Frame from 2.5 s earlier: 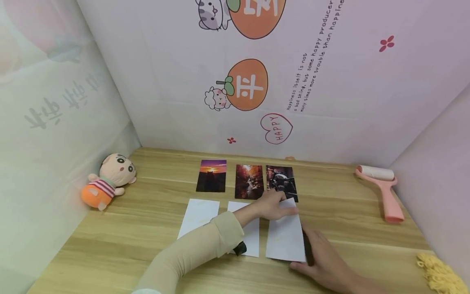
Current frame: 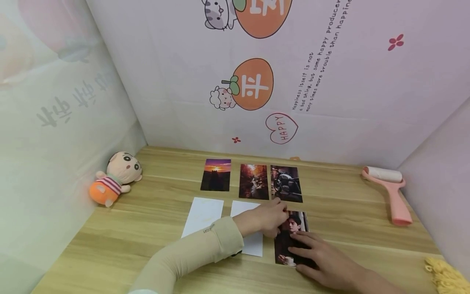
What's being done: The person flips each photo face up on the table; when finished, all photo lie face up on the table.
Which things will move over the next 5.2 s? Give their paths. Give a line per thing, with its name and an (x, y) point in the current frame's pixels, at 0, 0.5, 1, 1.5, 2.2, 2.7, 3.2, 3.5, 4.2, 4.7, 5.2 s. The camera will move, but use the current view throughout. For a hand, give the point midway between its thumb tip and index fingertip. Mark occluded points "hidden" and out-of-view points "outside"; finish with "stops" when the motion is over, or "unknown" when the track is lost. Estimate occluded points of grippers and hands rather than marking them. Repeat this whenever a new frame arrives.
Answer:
close-up photo of a man's face: (247, 229) (247, 229) (247, 229) (247, 229) (247, 229) (247, 229) (246, 229) (249, 228) (256, 223) (249, 217) (249, 224)
left hand: (287, 225) (290, 217) (262, 212) (257, 215) (256, 211) (263, 198) (262, 204) (261, 200) (258, 190) (251, 189) (247, 202)
right hand: (294, 258) (292, 250) (266, 251) (256, 250) (263, 243) (265, 239) (260, 243) (260, 243) (260, 233) (258, 232) (254, 242)

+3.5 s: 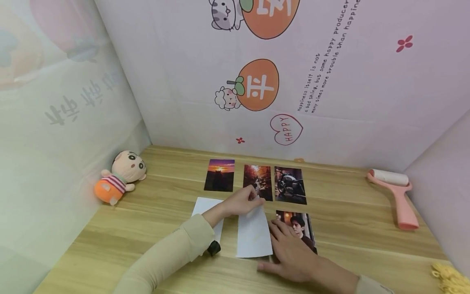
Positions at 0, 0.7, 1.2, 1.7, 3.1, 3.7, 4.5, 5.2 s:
close-up photo of a man's face: (253, 229) (260, 224) (253, 218) (253, 225) stops
left hand: (265, 201) (262, 191) (255, 189) (251, 203) (253, 218) (229, 205) (215, 207) (215, 206)
right hand: (263, 244) (264, 235) (262, 234) (258, 243) (255, 248) (235, 242) (217, 244) (219, 239)

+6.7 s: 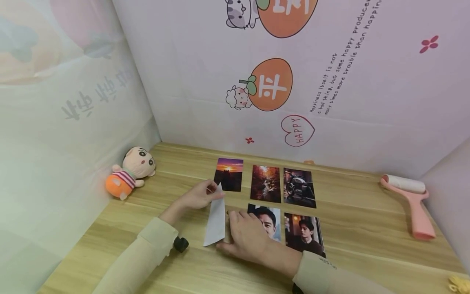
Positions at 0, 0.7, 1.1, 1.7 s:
left hand: (225, 193) (223, 189) (222, 190) (215, 193)
right hand: (228, 232) (222, 224) (219, 230) (222, 244)

